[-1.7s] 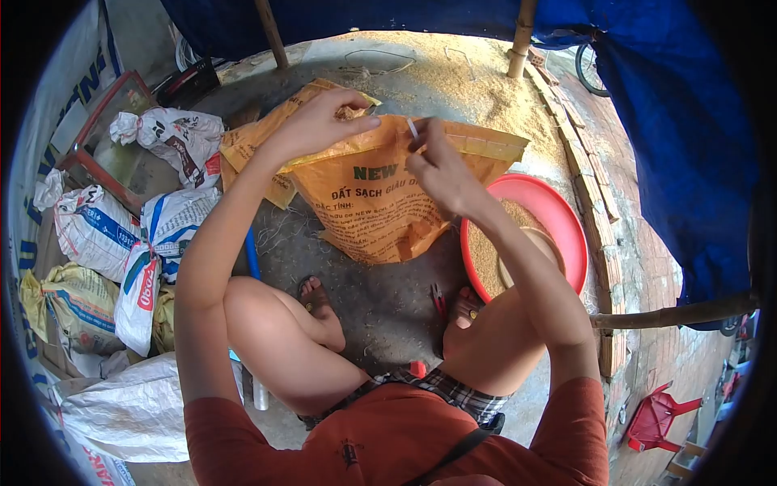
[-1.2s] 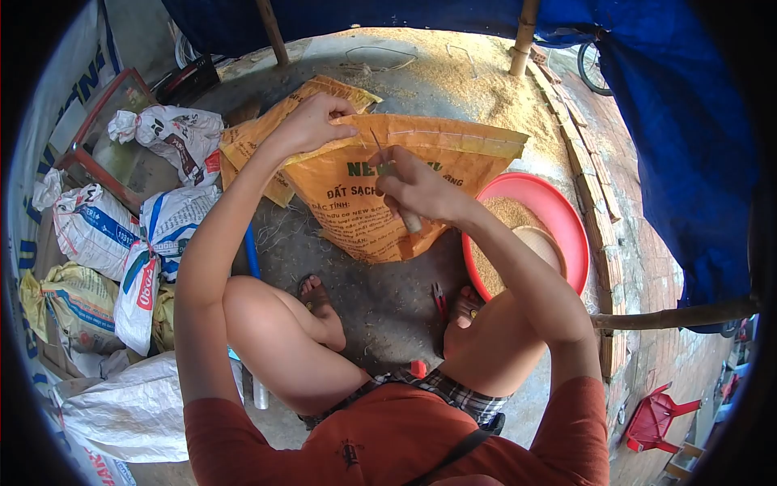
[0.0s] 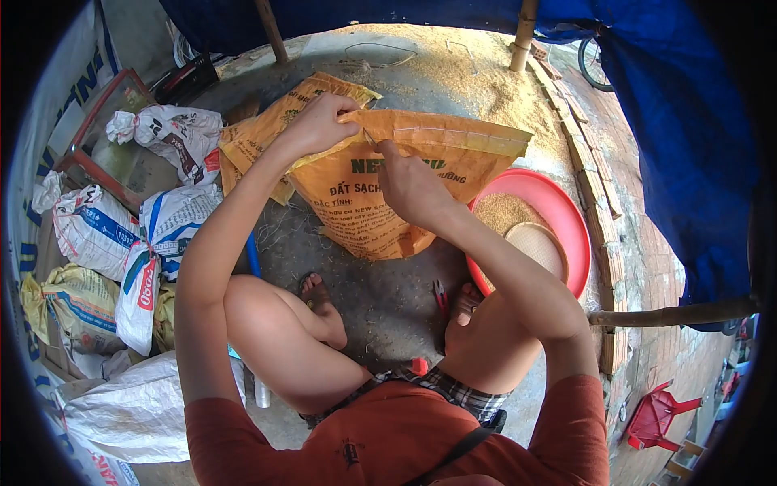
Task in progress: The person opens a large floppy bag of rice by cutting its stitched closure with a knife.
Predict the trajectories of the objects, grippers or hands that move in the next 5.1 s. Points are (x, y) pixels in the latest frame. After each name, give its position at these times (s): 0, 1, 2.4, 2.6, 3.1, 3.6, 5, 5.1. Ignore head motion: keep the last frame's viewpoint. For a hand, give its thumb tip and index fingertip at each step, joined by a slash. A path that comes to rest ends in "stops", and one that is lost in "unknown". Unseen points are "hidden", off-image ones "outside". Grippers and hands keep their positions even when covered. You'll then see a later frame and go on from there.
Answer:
wooden-handled needle tool: (378, 148) (383, 157) (392, 169) (388, 175) (387, 178) (397, 171) stops
left hand: (354, 125)/(353, 115) (363, 126)/(357, 119) (393, 98)/(390, 96) (388, 83)/(398, 118) (387, 80)/(409, 126) (367, 111)/(365, 121) (363, 119)/(362, 116) (359, 117)/(362, 116)
right hand: (385, 170)/(384, 150) (374, 164)/(374, 162) (380, 166)/(379, 167) (373, 180)/(371, 176) (371, 186)/(369, 182) (382, 180)/(380, 172) (388, 176)/(383, 170) (387, 174)/(381, 169)

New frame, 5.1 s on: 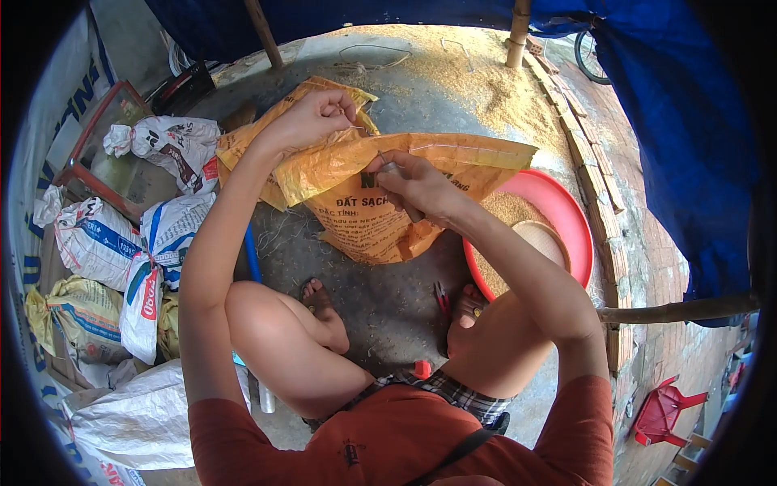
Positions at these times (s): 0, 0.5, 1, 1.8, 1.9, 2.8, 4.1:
orange printed woven sack: (379, 204) (378, 199) (378, 198) (384, 192) (382, 192) (387, 188) (388, 191)
wooden-handled needle tool: (392, 173) (396, 169) (399, 171) (394, 150) (392, 150) (417, 161) (444, 191)
left hand: (349, 124)/(352, 122) (357, 127)/(356, 127) (377, 153)/(363, 132) (379, 129)/(370, 112) (380, 128)/(367, 113) (372, 119)/(356, 118) (376, 131)/(375, 125)
right hand: (379, 180)/(373, 175) (385, 165)/(372, 165) (383, 163)/(376, 163) (390, 163)/(403, 160) (390, 167)/(406, 162) (411, 148)/(397, 160) (425, 187)/(424, 197)

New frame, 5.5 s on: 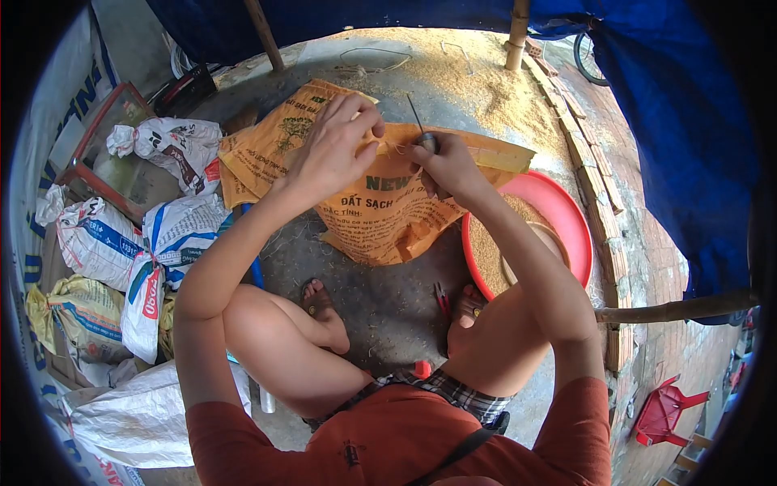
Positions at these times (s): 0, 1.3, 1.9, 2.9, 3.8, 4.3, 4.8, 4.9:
wooden-handled needle tool: (427, 141) (419, 146) (407, 156) (425, 143) stops
thin white string: (396, 147) (391, 145) (377, 156) (393, 143) stops
left hand: (369, 142)/(371, 129) (378, 156)/(375, 143) (364, 169)/(362, 161) (380, 155)/(374, 146) (382, 149)/(381, 143) (386, 147)/(388, 143) (387, 148)/(384, 142) (382, 147)/(380, 140)
right hand: (410, 153)/(414, 157) (400, 149)/(405, 153) (383, 162)/(386, 171) (400, 144)/(401, 153) (410, 154)/(414, 151) (403, 140)/(398, 144) stops

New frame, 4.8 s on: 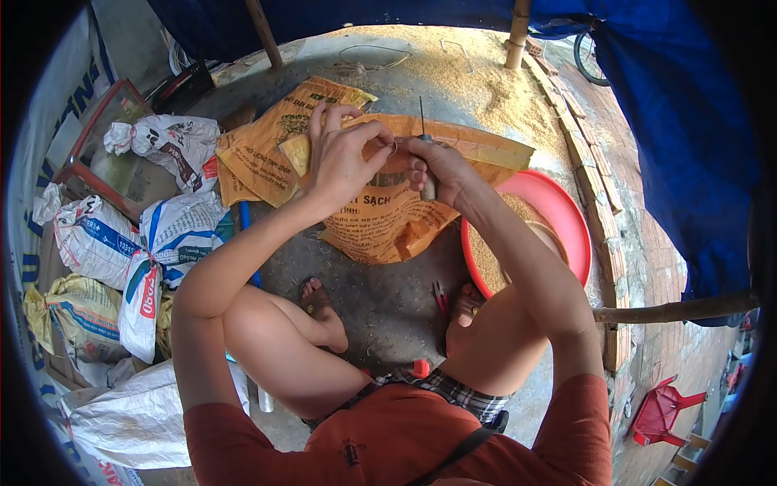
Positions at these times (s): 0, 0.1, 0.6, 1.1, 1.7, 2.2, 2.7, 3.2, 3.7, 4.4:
wooden-handled needle tool: (425, 143) (427, 143) (465, 129) (452, 130) (449, 135) (449, 133) (451, 132) (460, 127) (461, 125) (489, 129)
thin white string: (396, 143) (394, 143) (326, 92) (348, 157) (360, 165) (330, 108) (366, 145) (361, 137) (356, 137) (357, 132)
left hand: (387, 147)/(384, 140) (383, 146)/(380, 139) (268, 70)/(268, 56) (258, 66)/(262, 64) (371, 117)/(354, 138) (309, 71)/(308, 85) (356, 140)/(349, 119) (343, 125)/(337, 120) (323, 135)/(318, 131) (309, 124)/(308, 116)
right hand: (404, 141)/(393, 144) (405, 139)/(395, 142) (443, 126)/(443, 129) (431, 128)/(433, 133) (430, 135)/(432, 135) (429, 131)/(431, 134) (433, 130)/(434, 134) (440, 124)/(442, 128) (439, 124)/(444, 128) (474, 132)/(479, 116)

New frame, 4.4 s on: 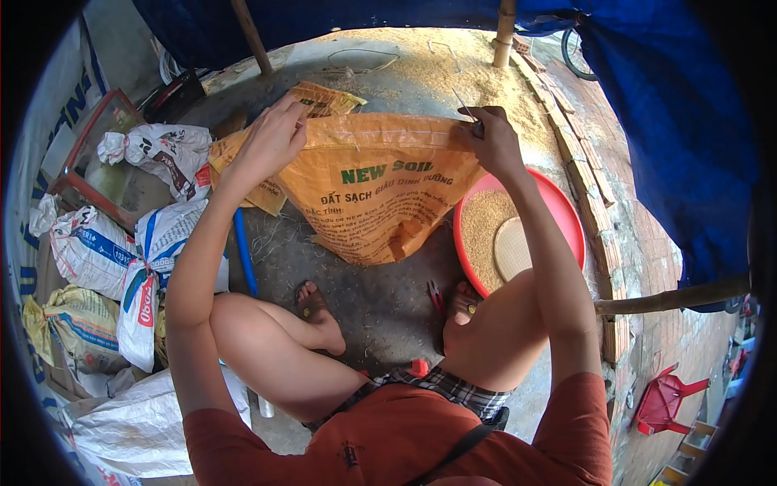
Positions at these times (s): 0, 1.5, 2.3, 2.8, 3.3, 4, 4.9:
orange printed woven sack: (376, 185) (376, 184) (376, 186) (371, 187) (361, 195) (354, 201) (389, 187)
wooden-handled needle tool: (476, 126) (497, 128) (497, 130) (476, 120) (365, 174) (349, 173) (359, 166)
thin white string: (346, 134) (289, 117) (307, 124) hidden hidden hidden hidden
left hand: (299, 127)/(298, 120) (253, 106)/(251, 104) (288, 109)/(270, 123) (326, 128)/(317, 101) (317, 144)/(316, 126) (317, 141)/(318, 128) (335, 129)/(332, 121)
right hand: (461, 130)/(466, 113) (479, 131)/(482, 132) (481, 131)/(484, 130) (454, 115)/(460, 110) (356, 186)/(363, 168) (347, 181)/(342, 176) (352, 168)/(351, 162)

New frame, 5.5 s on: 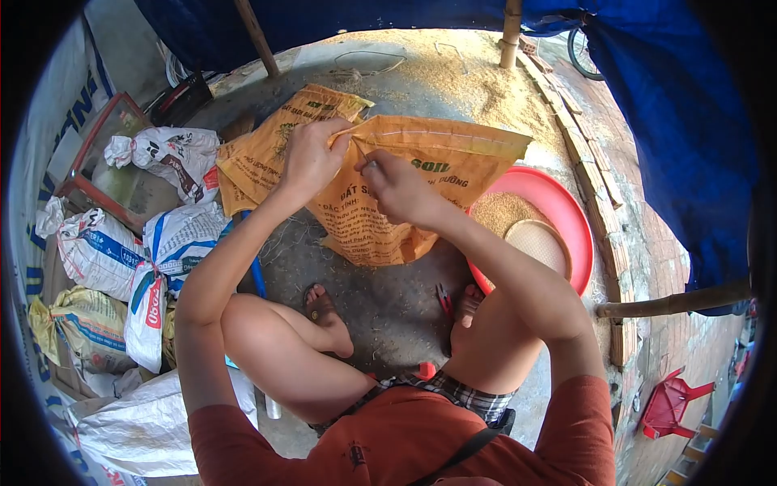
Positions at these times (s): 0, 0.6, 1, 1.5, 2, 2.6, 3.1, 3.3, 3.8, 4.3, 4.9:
orange printed woven sack: (382, 194) (378, 199) (379, 205) stops
wooden-handled needle tool: (368, 162) (362, 163) (366, 179) (371, 179) (377, 174) (375, 182) (375, 186) (376, 185) (373, 184) (374, 184) (379, 180)
left hand: (348, 134)/(350, 126) (349, 136)/(353, 129) (353, 113)/(341, 115) (362, 111)/(366, 142) (356, 167)/(354, 158) (338, 139)/(335, 147) (382, 107)/(392, 148) (361, 105)/(365, 146) (345, 138)/(346, 135) stops
right hand: (367, 173)/(367, 167) (365, 159)/(356, 165) (354, 181)/(353, 179) (358, 186)/(359, 182) (365, 175)/(364, 176) (363, 190)/(362, 181) (361, 192)/(361, 182) (363, 190)/(363, 180) (365, 179)/(359, 179) (365, 180)/(359, 180) (376, 187)/(371, 175)

